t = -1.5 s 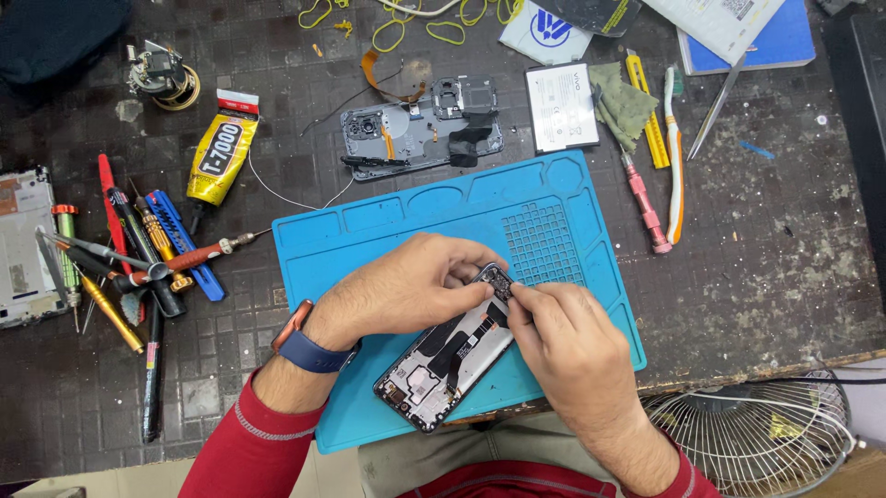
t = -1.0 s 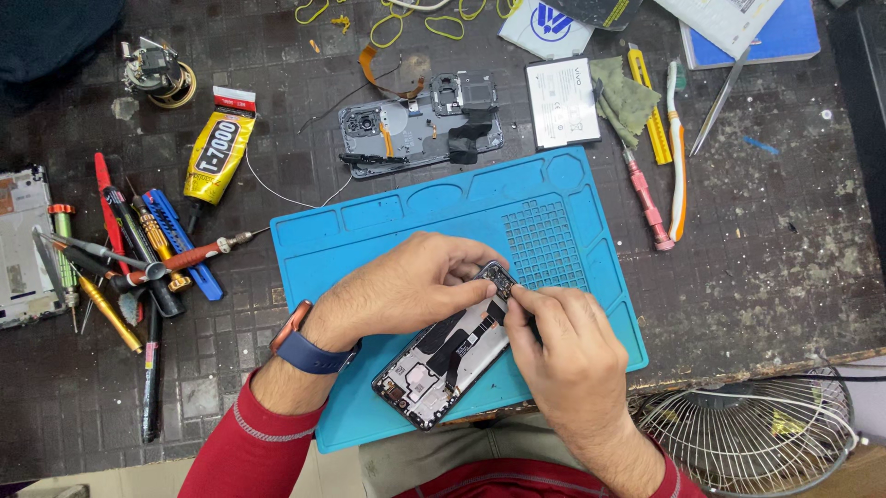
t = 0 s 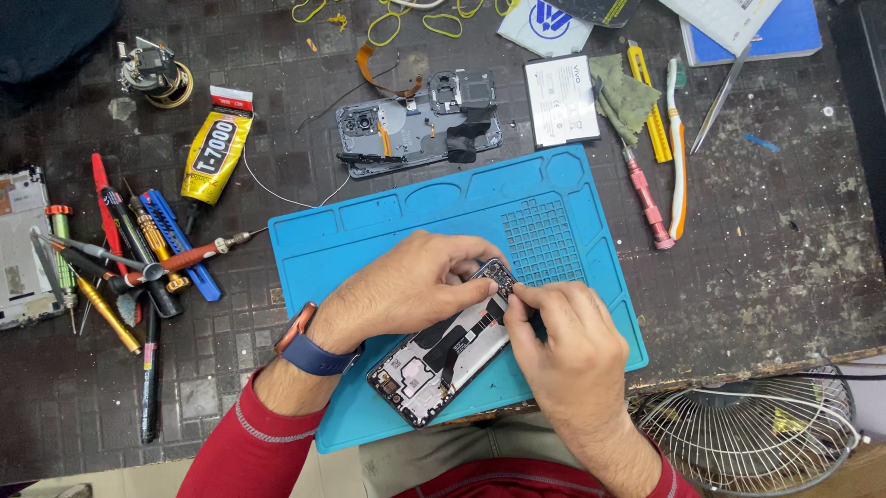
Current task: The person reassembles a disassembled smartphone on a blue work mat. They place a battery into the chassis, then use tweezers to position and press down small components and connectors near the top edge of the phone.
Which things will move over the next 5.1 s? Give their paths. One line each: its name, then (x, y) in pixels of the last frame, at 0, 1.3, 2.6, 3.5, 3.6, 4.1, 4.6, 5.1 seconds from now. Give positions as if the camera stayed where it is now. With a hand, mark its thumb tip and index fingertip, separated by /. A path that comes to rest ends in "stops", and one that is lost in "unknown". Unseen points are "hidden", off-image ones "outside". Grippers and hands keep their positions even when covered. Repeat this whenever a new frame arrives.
opened smartphone chassis: (442, 346) (444, 345) (445, 344) (452, 345) (452, 345) (453, 344) stops
left hand: (492, 286)/(502, 265) (496, 289)/(506, 271) (492, 288)/(499, 284) (502, 281)/(497, 282) (502, 282)/(499, 284) (501, 280)/(504, 280) (488, 260)/(515, 279) (508, 281)/(508, 287)
right hand: (514, 302)/(523, 292) (518, 297)/(527, 285) (521, 296)/(529, 286) (528, 295)/(534, 278) (529, 297)/(534, 278) (534, 293)/(535, 276) (535, 289)/(539, 281) (535, 293)/(539, 284)

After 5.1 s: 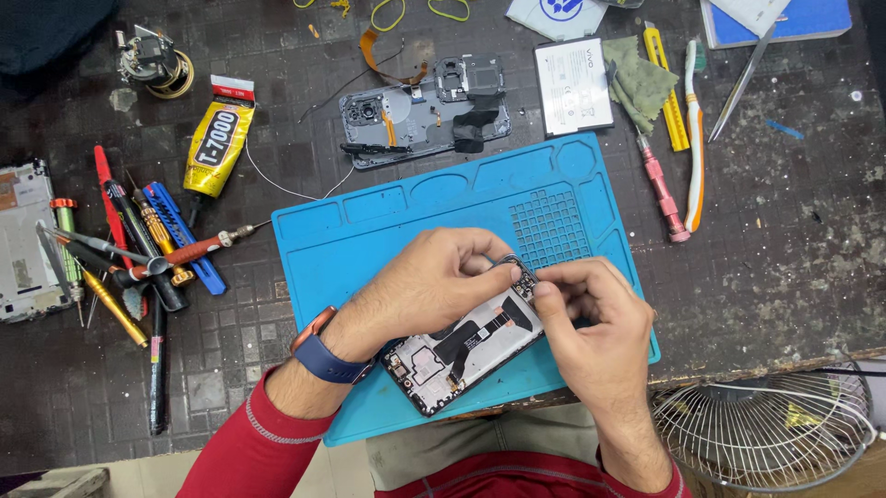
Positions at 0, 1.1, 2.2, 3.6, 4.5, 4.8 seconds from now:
opened smartphone chassis: (464, 338) (450, 350) (466, 366) (459, 330) (444, 330) (445, 325)
left hand: (514, 273)/(514, 279) (515, 287)/(531, 280) (497, 330)/(513, 268) (496, 291)/(517, 269) (501, 274)/(483, 287) (506, 274)/(500, 275)
right hand: (542, 285)/(546, 277) (530, 320)/(550, 298) (535, 321)/(538, 289) (557, 294)/(563, 253) (562, 290)/(577, 259) (555, 277)/(567, 243)

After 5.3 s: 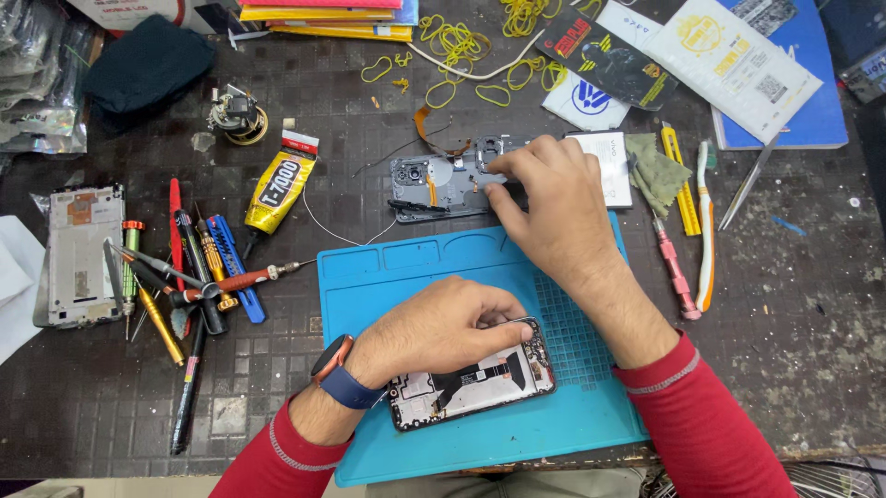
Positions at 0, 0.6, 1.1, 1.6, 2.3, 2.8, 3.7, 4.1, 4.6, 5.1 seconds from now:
opened smartphone chassis: (469, 376) (471, 375) (476, 373) (509, 389) (502, 397) (501, 397) (568, 345) (575, 388) (583, 381) (583, 387)
left hand: (527, 338)/(521, 331) (529, 332)/(523, 326) (523, 328)/(520, 326) (518, 317)/(537, 314) (525, 325)/(544, 324) (527, 328)/(545, 324) (511, 290)/(526, 285) (537, 325)/(552, 339) (538, 363)/(544, 362) (534, 359)/(554, 366)
right hand: (488, 189)/(493, 167) (484, 187)/(490, 174) (547, 173)/(544, 156) (615, 184)/(615, 175) (562, 357)/(581, 345) (555, 357)/(570, 343) (579, 345)/(591, 334) (570, 338)/(576, 326) (560, 345)/(566, 337) (559, 359)/(563, 346)

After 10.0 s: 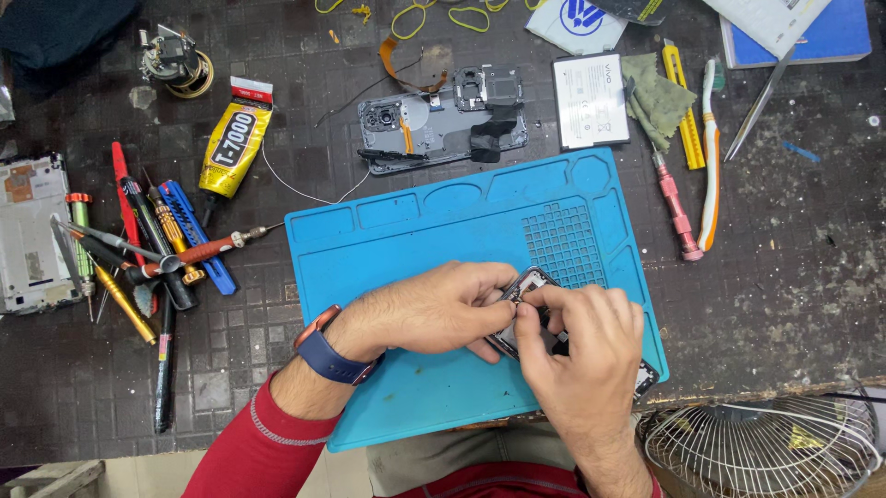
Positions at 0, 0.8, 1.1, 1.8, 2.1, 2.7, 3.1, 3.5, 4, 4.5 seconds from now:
opened smartphone chassis: (569, 339) (568, 337) (560, 314) (451, 325) (459, 326) (451, 339) stops
metal tweezers: (759, 104) (759, 104) (759, 104) (759, 104) (771, 115) (778, 127) (604, 286) (598, 290) (608, 303) (609, 301)
left hand: (520, 308)/(522, 314) (516, 304)/(526, 307) (506, 268)/(510, 267) (510, 265)/(499, 267) (516, 269)/(511, 267) (514, 297)/(514, 287) (512, 321)/(506, 277) (506, 312)/(506, 277) (516, 344)/(510, 331) (515, 336)/(512, 327)
right hand: (522, 309)/(534, 303) (526, 319)/(527, 297) (563, 337)/(588, 296) (746, 105)/(812, 94) (768, 130)/(796, 113) (776, 134)/(764, 140) (580, 306)/(588, 288) (569, 307)/(577, 287) (586, 306)/(579, 297) (584, 301)/(577, 293)

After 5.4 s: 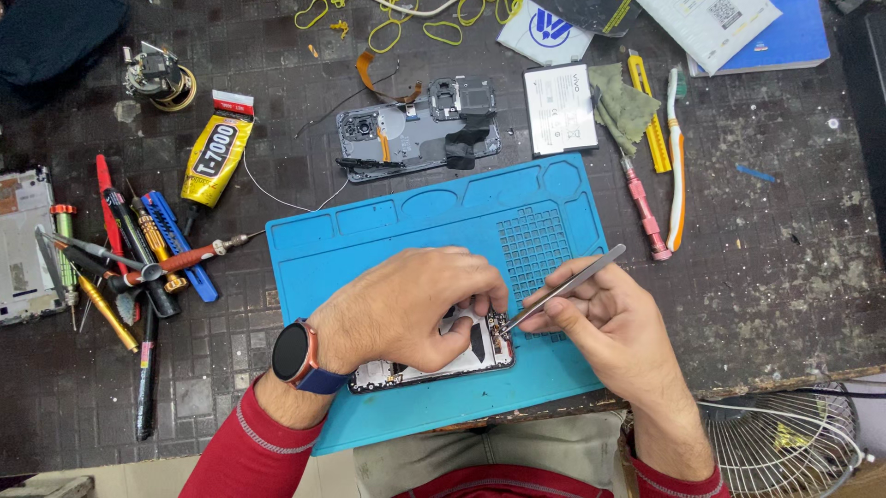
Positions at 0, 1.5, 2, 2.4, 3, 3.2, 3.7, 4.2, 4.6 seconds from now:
metal tweezers: (562, 289) (576, 302) (573, 302) (574, 305) (578, 325) (581, 335) (579, 392) (566, 394) (562, 394)
left hand: (456, 325)/(491, 309) (469, 328)/(489, 308) (482, 330)/(489, 308) stops
right hand: (554, 304)/(551, 280) (555, 315)/(561, 296) (553, 318)/(560, 295) (552, 322)/(560, 298) (550, 331)/(559, 313) (550, 338)/(565, 320) (551, 379)/(573, 375) (541, 378)/(568, 379) (536, 381)/(566, 383)

